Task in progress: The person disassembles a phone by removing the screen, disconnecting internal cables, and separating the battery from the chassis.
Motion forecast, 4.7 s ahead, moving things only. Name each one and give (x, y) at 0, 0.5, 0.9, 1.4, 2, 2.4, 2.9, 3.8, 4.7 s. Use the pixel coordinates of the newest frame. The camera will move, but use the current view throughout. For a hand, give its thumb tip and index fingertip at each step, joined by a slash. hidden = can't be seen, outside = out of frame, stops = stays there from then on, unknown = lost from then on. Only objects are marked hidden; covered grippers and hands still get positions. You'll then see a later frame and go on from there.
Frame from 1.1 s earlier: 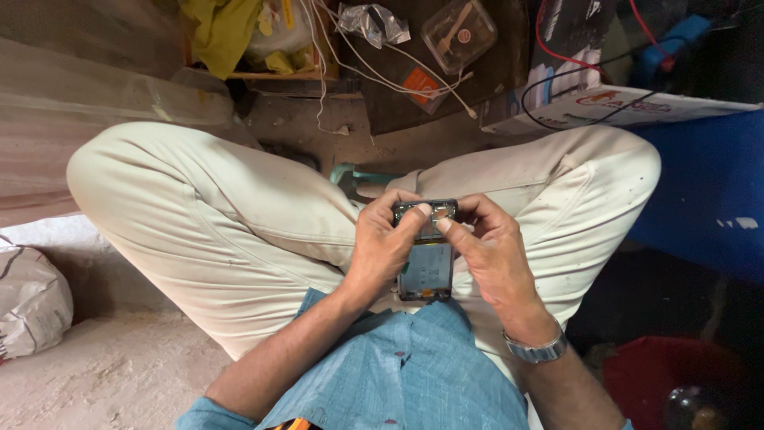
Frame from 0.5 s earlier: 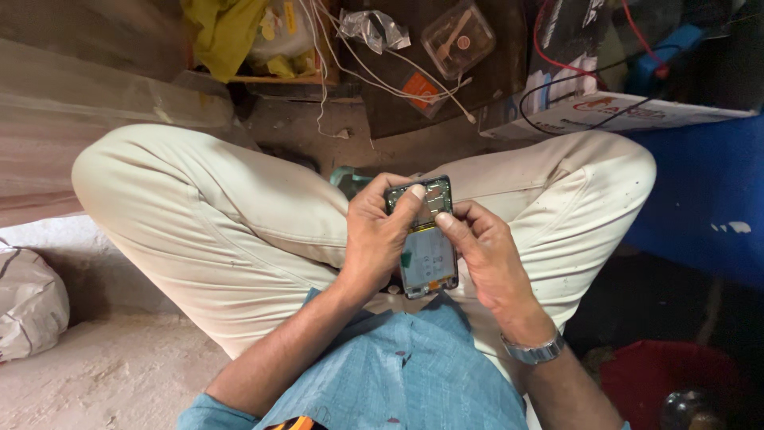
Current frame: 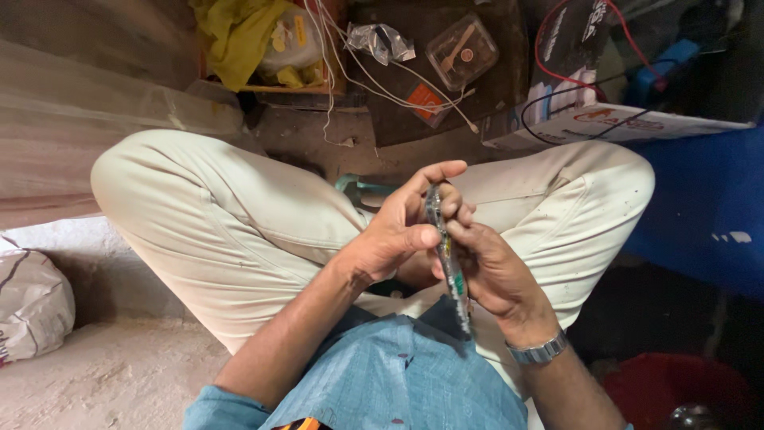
black smartphone with exposed internals: (449, 258) (421, 233) (421, 216) (421, 216) (420, 215) (420, 215) (420, 214) (419, 215) (420, 181)
left hand: (432, 235)/(457, 167) (431, 188)/(417, 135) (445, 177)/(414, 110) (452, 183)/(415, 106) (452, 183)/(412, 107) (451, 184)/(411, 106) (451, 184)/(411, 109) (452, 183)/(410, 110) (422, 133)/(384, 85)
right hand: (459, 227)/(440, 235) (450, 232)/(436, 223) (449, 224)/(438, 218) (449, 226)/(442, 224) (449, 226)/(441, 223) (448, 226)/(440, 223) (449, 225)/(440, 222) (447, 225)/(439, 223) (436, 213)/(424, 189)

